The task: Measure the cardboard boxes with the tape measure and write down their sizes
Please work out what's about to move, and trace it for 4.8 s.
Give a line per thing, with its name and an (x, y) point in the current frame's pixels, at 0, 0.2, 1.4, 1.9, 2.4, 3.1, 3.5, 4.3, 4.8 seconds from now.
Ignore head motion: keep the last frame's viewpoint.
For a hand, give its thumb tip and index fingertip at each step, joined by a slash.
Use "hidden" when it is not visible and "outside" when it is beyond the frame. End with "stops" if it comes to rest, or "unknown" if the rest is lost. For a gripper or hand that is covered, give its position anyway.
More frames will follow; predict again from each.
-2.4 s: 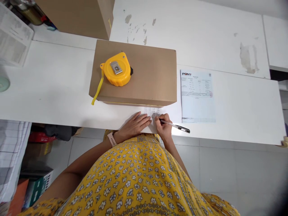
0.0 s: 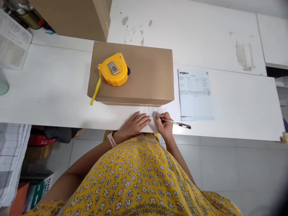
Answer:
yellow tape measure: (114, 70) (114, 70) (114, 70) (114, 70) (114, 70) (132, 118) (117, 135) (68, 58) (69, 60)
black and clear pen: (175, 123) (174, 123) (174, 123) (179, 127) (173, 114) (187, 132) stops
left hand: (147, 136)/(150, 120) (148, 136)/(150, 120) (148, 136)/(150, 121) (147, 134)/(150, 121) (134, 116)/(138, 111) (128, 128)/(133, 114) (111, 140)/(116, 126) (49, 47)/(64, 52) (47, 48)/(67, 55)
right hand: (157, 115)/(160, 120) (157, 115)/(160, 120) (157, 115)/(160, 120) (164, 113)/(165, 115) (181, 110)/(178, 99) (156, 130)/(149, 123) (152, 138)/(148, 136) (172, 68)/(171, 75) (170, 70)/(168, 79)

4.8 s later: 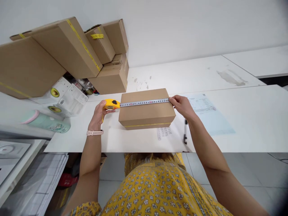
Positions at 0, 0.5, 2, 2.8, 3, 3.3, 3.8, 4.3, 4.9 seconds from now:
yellow tape measure: (111, 104) (121, 118) (133, 137) (120, 129) (148, 137) (153, 142) (155, 139) (153, 143) (150, 150)
brown cardboard box with yellow tape stripe: (146, 109) (146, 109) (146, 109) (148, 105) (149, 100) (149, 100) (148, 100) (148, 101) (147, 108)
left hand: (107, 101)/(111, 102) (119, 121)/(120, 110) (141, 144)/(132, 126) (124, 135)/(123, 115) (150, 145)/(150, 128) (157, 147)/(156, 132) (160, 146)/(157, 131) (157, 153)/(154, 132) (153, 162)/(151, 138)
right hand: (169, 98)/(170, 104) (170, 90)/(170, 94) (175, 75)/(169, 81) (169, 84)/(170, 88) (167, 81)/(166, 86) (167, 80)/(160, 81) (165, 83)/(154, 82) (164, 84)/(157, 79) (182, 115)/(180, 102)

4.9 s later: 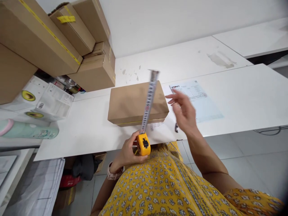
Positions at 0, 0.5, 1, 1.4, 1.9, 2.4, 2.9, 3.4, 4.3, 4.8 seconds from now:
yellow tape measure: (144, 144) (152, 149) (135, 126) (126, 104) stops
black and clear pen: (177, 127) (177, 127) (177, 127) (180, 118) (178, 129) (159, 124) (158, 124) (157, 122) stops
left hand: (147, 156)/(144, 132) (156, 162)/(150, 136) (139, 137)/(128, 118) (131, 113)/(125, 100) (154, 145)/(156, 132) (152, 140)/(156, 132) stops
right hand: (172, 106)/(169, 92) (173, 132)/(168, 128) (179, 119)/(182, 115) (180, 121)/(178, 115) (196, 129)/(187, 141) (161, 129)/(157, 128) (158, 130)/(160, 130) (157, 129)/(160, 132) stops

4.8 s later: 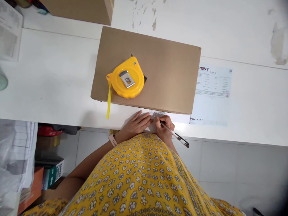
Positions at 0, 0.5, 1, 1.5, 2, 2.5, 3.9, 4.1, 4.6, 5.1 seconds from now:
black and clear pen: (174, 134) (174, 133) (175, 133) (180, 131) (178, 126) (178, 126) (179, 126) (178, 126) (188, 135) (173, 111)
left hand: (146, 127)/(152, 119) (146, 127)/(152, 120) (145, 127)/(152, 120) (150, 134)/(152, 120) (150, 138)/(153, 120) (150, 138)/(153, 120) (150, 139)/(153, 120) (150, 138)/(152, 120) (150, 135)/(153, 120) (135, 113)/(134, 103)
right hand: (157, 117)/(159, 123) (158, 117)/(159, 123) (158, 117)/(160, 123) (160, 118)/(163, 121) (159, 116)/(162, 122) (159, 116)/(162, 121) (160, 116)/(163, 122) (160, 117)/(163, 122) (173, 116)/(174, 118) (188, 113)/(187, 101)

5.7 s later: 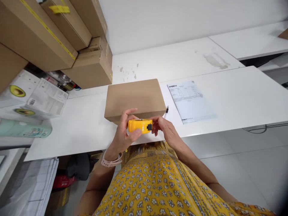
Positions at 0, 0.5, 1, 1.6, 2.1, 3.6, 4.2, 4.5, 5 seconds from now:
yellow tape measure: (140, 126) (91, 98) (94, 98) (95, 103) (144, 131) (99, 115) (143, 135) stops
brown cardboard box with yellow tape stripe: (134, 101) (134, 101) (134, 101) (134, 101) (134, 101) (133, 97) (134, 89) stops
left hand: (140, 128)/(136, 110) (85, 96)/(90, 92) (89, 95)/(93, 95) (91, 102)/(97, 97) (147, 136)/(148, 127) (107, 120)/(97, 103) (150, 141)/(147, 126) (150, 140)/(147, 124) (152, 143)/(147, 126)
right hand: (158, 119)/(148, 122) (173, 87)/(175, 96) (157, 87)/(162, 96) (160, 86)/(164, 95) (138, 74)/(142, 81) (154, 74)/(154, 77) (153, 68)/(143, 66) (151, 72)/(138, 69) (150, 72)/(138, 71)

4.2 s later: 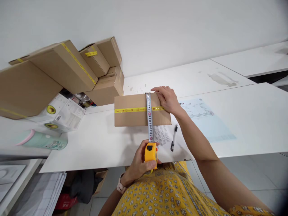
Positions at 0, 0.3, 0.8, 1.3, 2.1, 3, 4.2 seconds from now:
yellow tape measure: (151, 155) (151, 154) (153, 155) (142, 154) (153, 169) (137, 129) (137, 118)
black and clear pen: (174, 138) (174, 138) (174, 138) (174, 138) hidden (171, 134) (210, 154)
brown cardboard box with yellow tape stripe: (143, 110) (142, 110) (142, 111) (141, 121) stops
left hand: (158, 162)/(155, 145) (158, 161)/(155, 143) (160, 165)/(155, 145) (150, 167)/(141, 143) (160, 183)/(157, 154) (145, 140)/(135, 123) (163, 166)/(160, 146)
right hand: (159, 93)/(150, 91) (157, 96)/(146, 93) (157, 96)/(146, 95) (155, 111)/(154, 104) (193, 124)/(187, 124) (174, 133)/(175, 134) (205, 153)/(200, 146)

